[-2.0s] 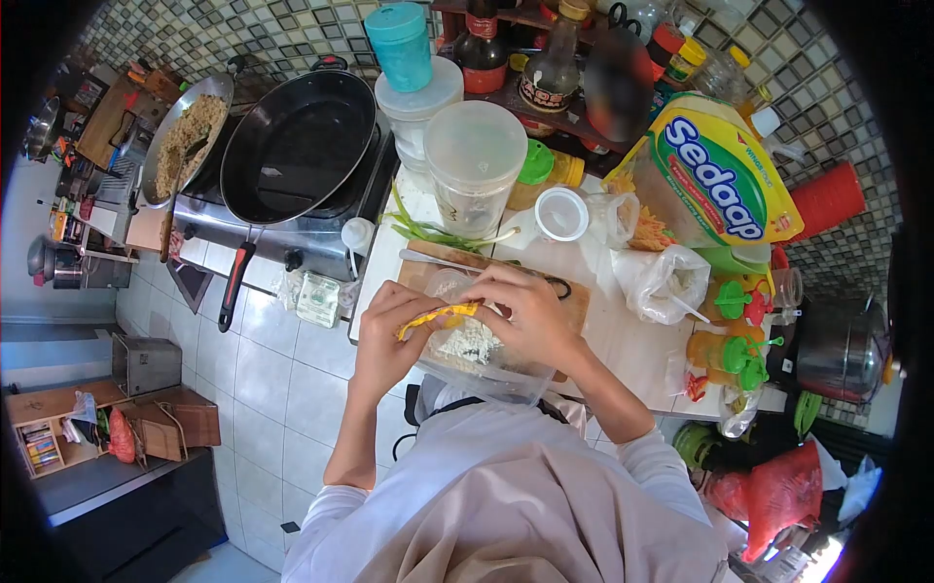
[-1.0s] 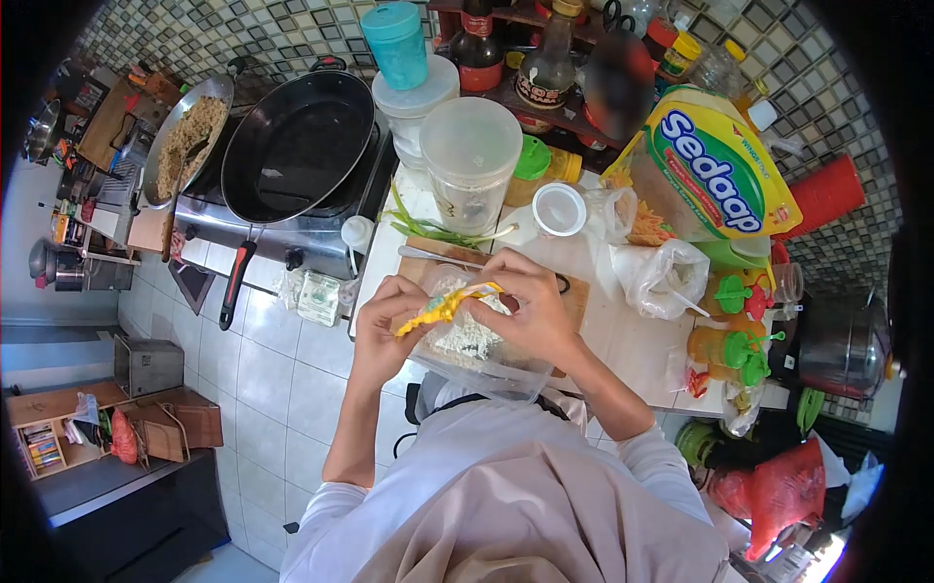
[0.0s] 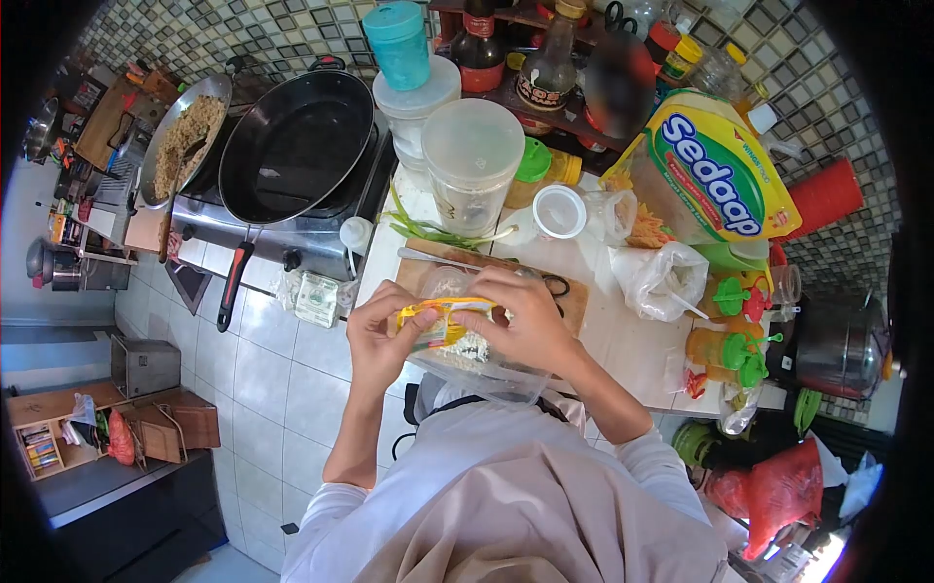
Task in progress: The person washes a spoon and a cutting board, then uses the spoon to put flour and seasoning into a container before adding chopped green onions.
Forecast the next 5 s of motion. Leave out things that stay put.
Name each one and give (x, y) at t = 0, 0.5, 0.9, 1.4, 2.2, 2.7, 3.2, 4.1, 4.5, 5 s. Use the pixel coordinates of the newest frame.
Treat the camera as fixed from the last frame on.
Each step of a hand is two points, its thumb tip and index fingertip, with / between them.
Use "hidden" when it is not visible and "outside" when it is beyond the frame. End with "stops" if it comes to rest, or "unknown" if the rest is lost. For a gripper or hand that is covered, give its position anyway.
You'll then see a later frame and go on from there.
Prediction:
yellow seasoning sachet: (444, 318) (441, 316) (442, 323) (449, 307) (457, 320) (459, 302) (456, 301) (463, 282) (462, 289) (452, 282)
left hand: (431, 315)/(429, 307) (421, 299)/(417, 292) (413, 291)/(410, 289) (441, 299)/(437, 291) (428, 318)/(438, 305) (424, 308)/(426, 293) (426, 306)/(422, 296) (449, 298)/(427, 275) (473, 337)/(460, 304) (462, 328)/(456, 310)
right hand: (460, 321)/(468, 304) (461, 312)/(464, 293) (466, 325)/(473, 318) (470, 317)/(475, 300) (472, 324)/(460, 308) (473, 310)/(473, 293) (465, 310)/(474, 293) (489, 285)/(478, 276) (476, 287)/(473, 285) (465, 294)/(473, 301)

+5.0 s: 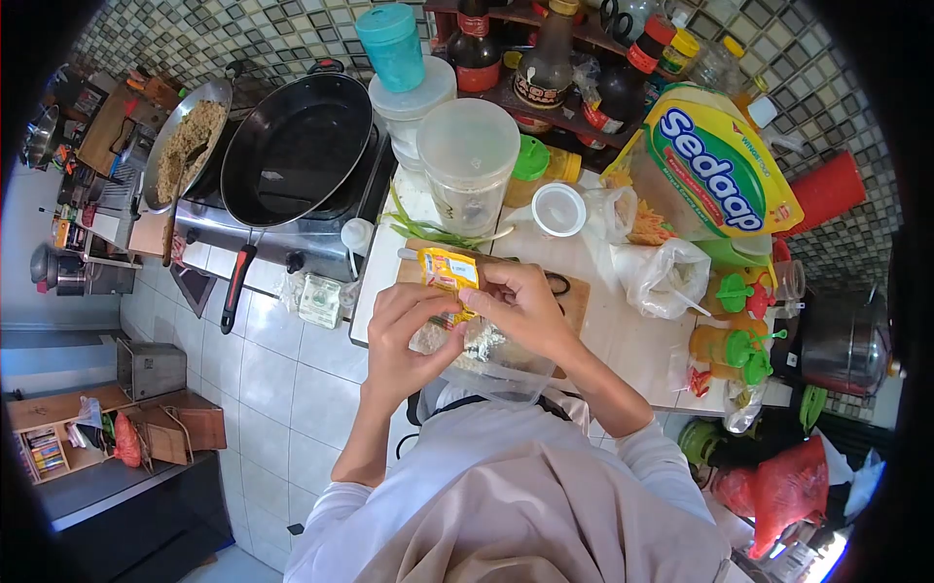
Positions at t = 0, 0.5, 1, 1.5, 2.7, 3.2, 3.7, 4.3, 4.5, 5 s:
left hand: (461, 327)/(454, 310) (452, 325)/(447, 312) (446, 327)/(447, 319) (446, 325)/(441, 315) (439, 315)/(434, 309) (436, 317)/(432, 313) (450, 329)/(444, 322) (439, 321)/(434, 313) (441, 319)/(436, 311) (416, 306)/(399, 292)
right hand: (463, 294)/(471, 300) (460, 295)/(461, 294) (461, 301)/(461, 294) (453, 329)/(468, 308) (463, 319)/(474, 315) (465, 320)/(478, 311) (464, 324)/(466, 320) (467, 321)/(479, 319) (480, 306)/(487, 296) (486, 277)/(488, 269)

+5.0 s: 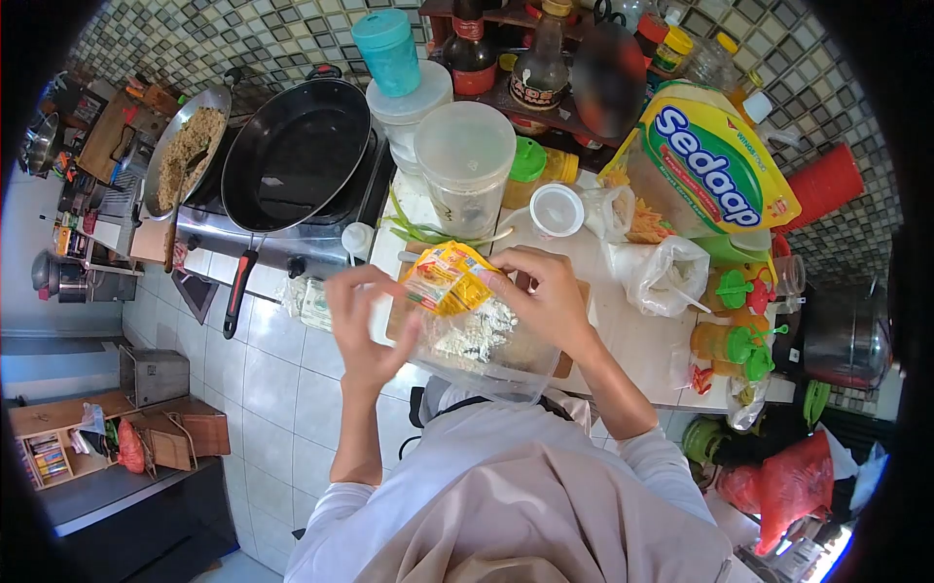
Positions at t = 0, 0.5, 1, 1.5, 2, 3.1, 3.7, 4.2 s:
yellow seasoning sachet: (451, 278) (448, 300) (438, 308) (433, 315) (442, 333) (439, 309) (417, 306) (402, 296)
left hand: (416, 307)/(399, 293) (424, 322)/(419, 308) (431, 325)/(430, 305) (420, 327)/(436, 303) (414, 340)/(439, 313) (426, 313)/(426, 299) (386, 291)/(399, 287) (374, 275)/(387, 257)
right hand: (485, 278)/(487, 270) (484, 292)/(480, 277) (480, 297)/(469, 279) (481, 306)/(470, 292) (487, 312)/(466, 302) (463, 319)/(466, 296) (473, 308)/(473, 293) (557, 282)/(555, 268)

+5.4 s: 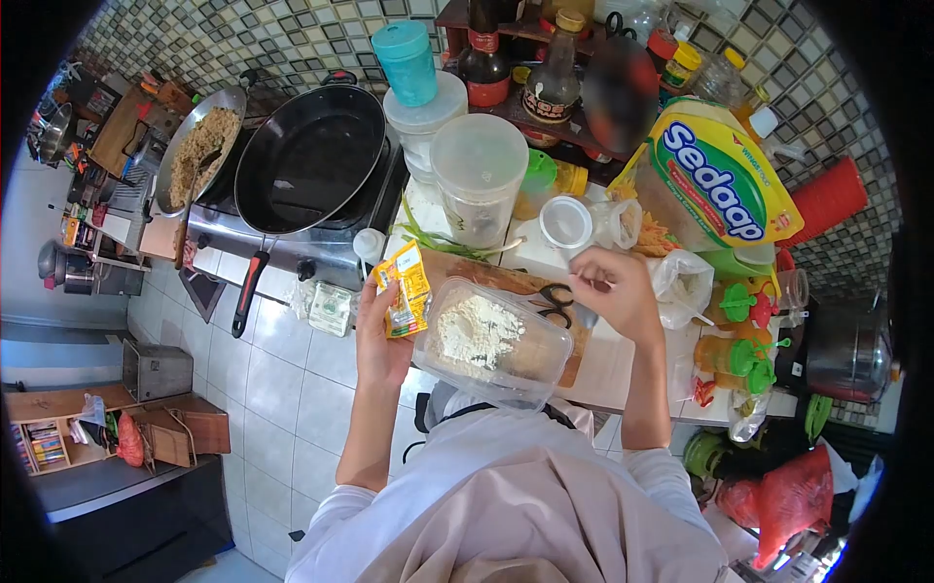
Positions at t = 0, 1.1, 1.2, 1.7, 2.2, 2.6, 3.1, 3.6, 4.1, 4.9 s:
yellow seasoning sachet: (403, 290) (410, 291) (411, 290) (409, 289) (410, 288) (413, 287) (436, 293) (443, 287) (445, 307) (440, 331)
long metal spoon: (572, 270) (549, 335) (551, 335) (543, 334) (541, 339) (541, 341) (524, 343) (526, 320) (509, 332) (514, 376)
left hand: (391, 284)/(390, 262) (400, 286)/(386, 265) (403, 286)/(386, 266) (397, 290)/(385, 266) (407, 291)/(390, 271) (410, 293)/(391, 275) (437, 301)/(417, 279) (401, 293)/(422, 283) (418, 264)/(422, 265) (441, 282)/(435, 288)
right hand: (573, 283)/(576, 286) (582, 323)/(551, 362) (582, 324)/(550, 361) (574, 325)/(542, 361) (565, 334)/(537, 365) (562, 339)/(540, 364) (532, 338)/(524, 363) (562, 313)/(529, 346) (533, 328)/(511, 354) (499, 403)/(508, 381)

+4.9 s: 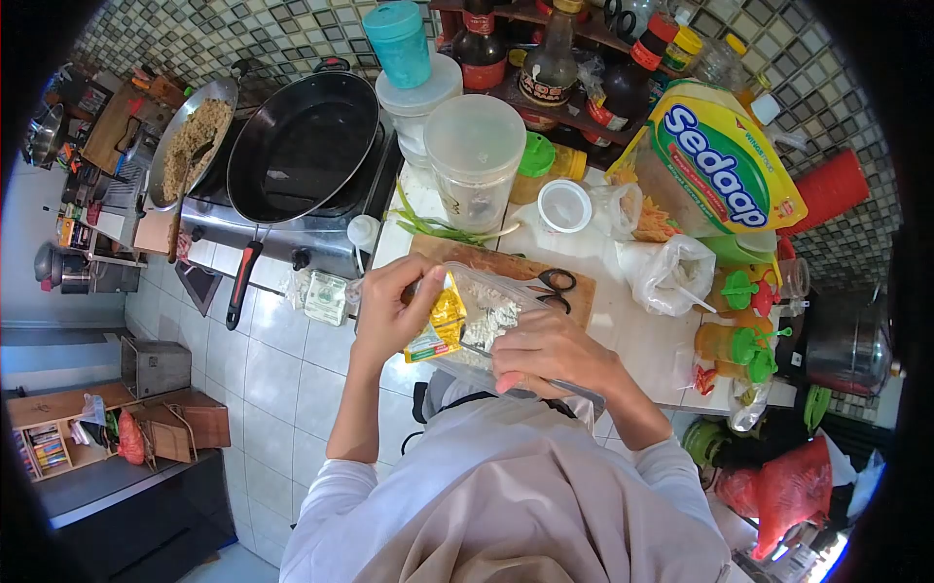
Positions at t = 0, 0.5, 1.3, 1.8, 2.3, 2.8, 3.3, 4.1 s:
yellow seasoning sachet: (436, 318) (449, 314) (432, 275) (430, 285) (443, 296) (439, 287) (419, 284) (417, 285)
long metal spoon: (514, 364) (513, 343) (507, 326) (511, 328) (518, 333) (535, 335) (541, 334) (532, 354)
left hand: (436, 267)/(431, 274) (454, 269)/(450, 268) (384, 245)/(408, 249) (391, 243)/(403, 263) (409, 253)/(416, 270) (413, 251)/(414, 271) (392, 250)/(402, 263) (392, 253)/(414, 259)
right hand: (498, 392)/(507, 370) (493, 348)/(493, 339) (491, 338)/(501, 333) (518, 336)/(521, 343) (528, 338)/(537, 349) (553, 329)/(548, 360) (573, 329)/(564, 363) (547, 386)/(549, 385)

